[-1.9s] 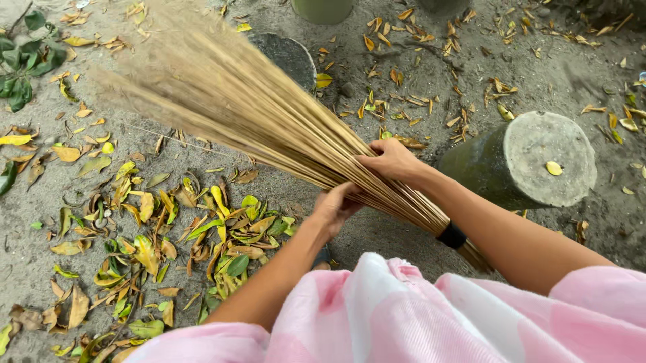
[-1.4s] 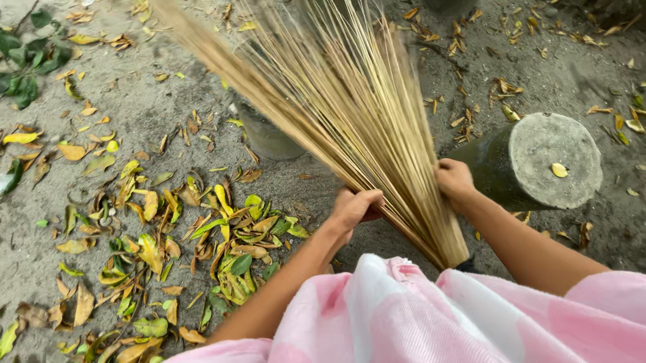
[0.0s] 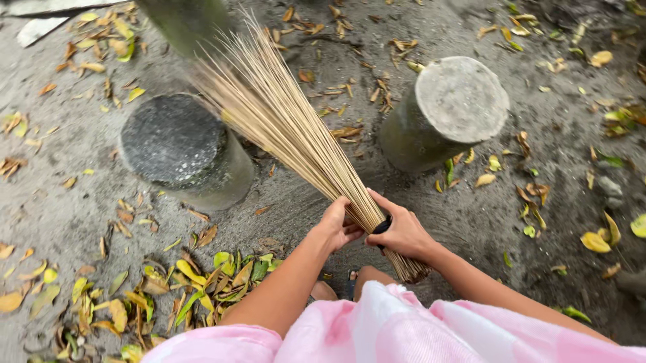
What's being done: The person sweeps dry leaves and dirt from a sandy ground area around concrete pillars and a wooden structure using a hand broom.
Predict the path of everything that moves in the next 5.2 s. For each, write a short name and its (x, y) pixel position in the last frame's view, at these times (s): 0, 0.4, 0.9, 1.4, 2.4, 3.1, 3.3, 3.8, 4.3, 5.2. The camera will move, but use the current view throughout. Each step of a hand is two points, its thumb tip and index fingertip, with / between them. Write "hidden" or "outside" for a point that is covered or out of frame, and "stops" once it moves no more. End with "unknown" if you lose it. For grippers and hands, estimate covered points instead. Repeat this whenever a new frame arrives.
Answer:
stick hand broom with black band: (308, 151) (325, 132) (319, 65) (253, 17) (225, 26) (330, 72) (358, 33) (335, 69) (351, 24) (345, 24)
left hand: (349, 200)/(357, 206) (336, 170)/(347, 176) (339, 81)/(348, 85) (276, 64)/(284, 69) (241, 55)/(255, 64) (332, 83)/(341, 89) (340, 76)/(347, 82) (335, 96)/(343, 109) (351, 81)/(346, 83) (348, 70)/(355, 73)
right hand: (371, 241)/(371, 189) (346, 178)/(348, 152) (344, 84)/(352, 72) (265, 23)/(275, 23) (244, 27)/(243, 25) (358, 44)/(366, 58) (389, 11)/(394, 23) (341, 74)/(346, 82) (360, 29)/(364, 36) (364, 14)/(370, 25)

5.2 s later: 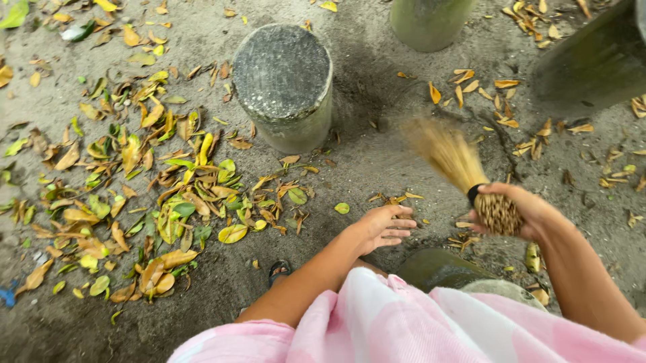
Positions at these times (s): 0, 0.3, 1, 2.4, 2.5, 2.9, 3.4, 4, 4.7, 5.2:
stick hand broom with black band: (462, 173) (396, 177) (451, 251) (289, 300) (320, 296) (332, 272) (287, 255) (212, 276) (90, 231) (130, 179)
left hand: (402, 207)/(411, 214) (359, 211)/(364, 219) (362, 248)/(371, 257) (318, 304)/(320, 322) (326, 307)/(335, 319) (321, 293)/(325, 304) (288, 259)/(299, 269) (221, 277)/(229, 300) (128, 215)/(136, 225) (164, 184)/(170, 179)
right hand: (484, 191)/(481, 201) (401, 183)/(400, 193) (456, 257)/(447, 262) (293, 335)/(286, 341) (322, 326)/(320, 329) (336, 289)/(334, 295) (275, 267)/(270, 274) (203, 297)/(195, 309) (145, 296)/(134, 248) (159, 167)/(184, 172)

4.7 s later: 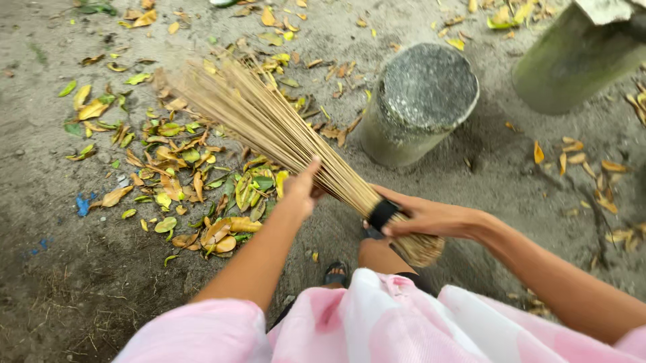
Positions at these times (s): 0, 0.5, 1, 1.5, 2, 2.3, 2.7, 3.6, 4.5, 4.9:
stick hand broom with black band: (308, 159) (336, 127) (309, 144) (291, 268) (338, 75) (333, 108) (327, 189) (329, 234) (267, 228) (224, 320)
left hand: (319, 159)/(313, 171) (368, 142)/(364, 140) (336, 136)/(328, 146) (272, 276)/(271, 275) (346, 177)/(347, 176) (333, 161)/(338, 161) (322, 194)/(331, 196) (326, 226)/(338, 219) (276, 237)/(291, 233) (231, 325)/(240, 301)
right hand: (388, 231)/(370, 186) (370, 125)/(378, 139) (351, 119)/(365, 138) (299, 236)/(306, 253) (352, 51)/(349, 59) (339, 120)/(343, 127) (324, 163)/(328, 171) (330, 199)/(340, 209) (270, 213)/(280, 226) (198, 303)/(207, 313)

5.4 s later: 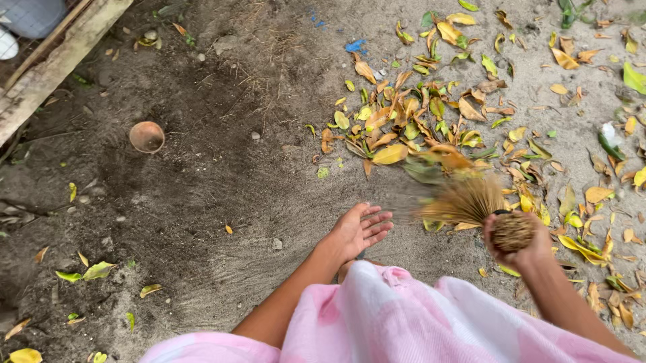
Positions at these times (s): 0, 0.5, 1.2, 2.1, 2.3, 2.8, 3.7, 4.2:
stick hand broom with black band: (480, 210) (307, 192) (214, 198) (310, 126) (310, 126) (399, 126) (353, 120) (409, 118)
left hand: (365, 205)/(378, 209) (333, 193)/(326, 219) (192, 239)/(215, 236) (268, 155)/(288, 160) (292, 143)/(314, 161) (327, 129)/(341, 136) (334, 116)/(349, 125) (353, 107)/(364, 119)
right hand: (520, 214)/(499, 214) (327, 203)/(319, 218) (235, 174)/(225, 185) (338, 108)/(314, 110) (318, 121)/(306, 129) (432, 118)/(414, 126) (352, 106)/(341, 109) (442, 110)/(411, 127)

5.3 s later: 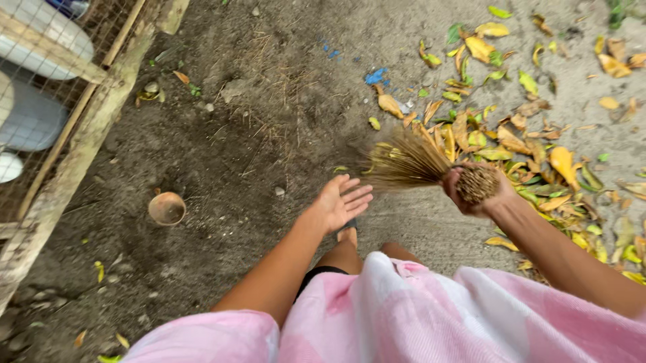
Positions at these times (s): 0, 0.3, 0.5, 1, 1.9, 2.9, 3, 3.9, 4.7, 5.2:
stick hand broom with black band: (429, 168) (411, 157) (350, 138) (505, 161) (505, 106) (444, 184) (480, 192) (492, 106) (554, 45) (588, 34)
left hand: (344, 177)/(359, 181) (378, 159)/(377, 174) (360, 129)/(371, 145) (416, 143)/(412, 164) (429, 95)/(436, 106) (367, 171)/(379, 180) (373, 173)/(385, 181) (442, 106)/(448, 116) (547, 69)/(533, 93) (607, 83)/(593, 89)
right hand: (465, 163)/(442, 175) (415, 152)/(408, 158) (374, 125)/(370, 126) (521, 159)/(505, 158) (559, 93)/(517, 110) (490, 185)/(458, 191) (529, 195)/(497, 196) (532, 96)/(488, 114) outside/(643, 143) (634, 92)/(614, 107)

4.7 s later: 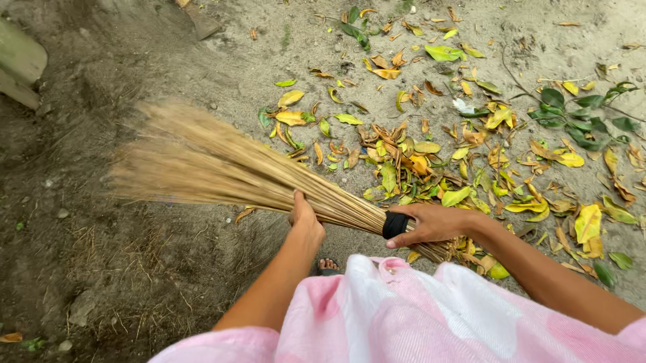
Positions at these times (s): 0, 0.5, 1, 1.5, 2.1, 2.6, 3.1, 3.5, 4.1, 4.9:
stick hand broom with black band: (283, 184) (296, 167) (310, 163) (242, 189) (115, 203) (63, 208) (113, 201) (279, 131) (149, 200) (181, 159)
left hand: (300, 189)/(310, 202) (335, 199)/(333, 200) (344, 203)/(342, 197) (259, 210)/(254, 212) (116, 180)/(122, 185) (110, 199)/(117, 210) (122, 209)/(138, 217) (160, 208)/(172, 211) (156, 200)/(184, 210) (176, 158)/(199, 171)
right hand: (392, 242)/(392, 228) (359, 190)/(360, 199) (365, 174)/(363, 191) (296, 185)/(306, 196) (149, 201)/(163, 222) (67, 239)/(86, 204) (107, 206)/(114, 216) (266, 140)/(261, 146) (151, 186)/(143, 186) (192, 139)/(181, 148)

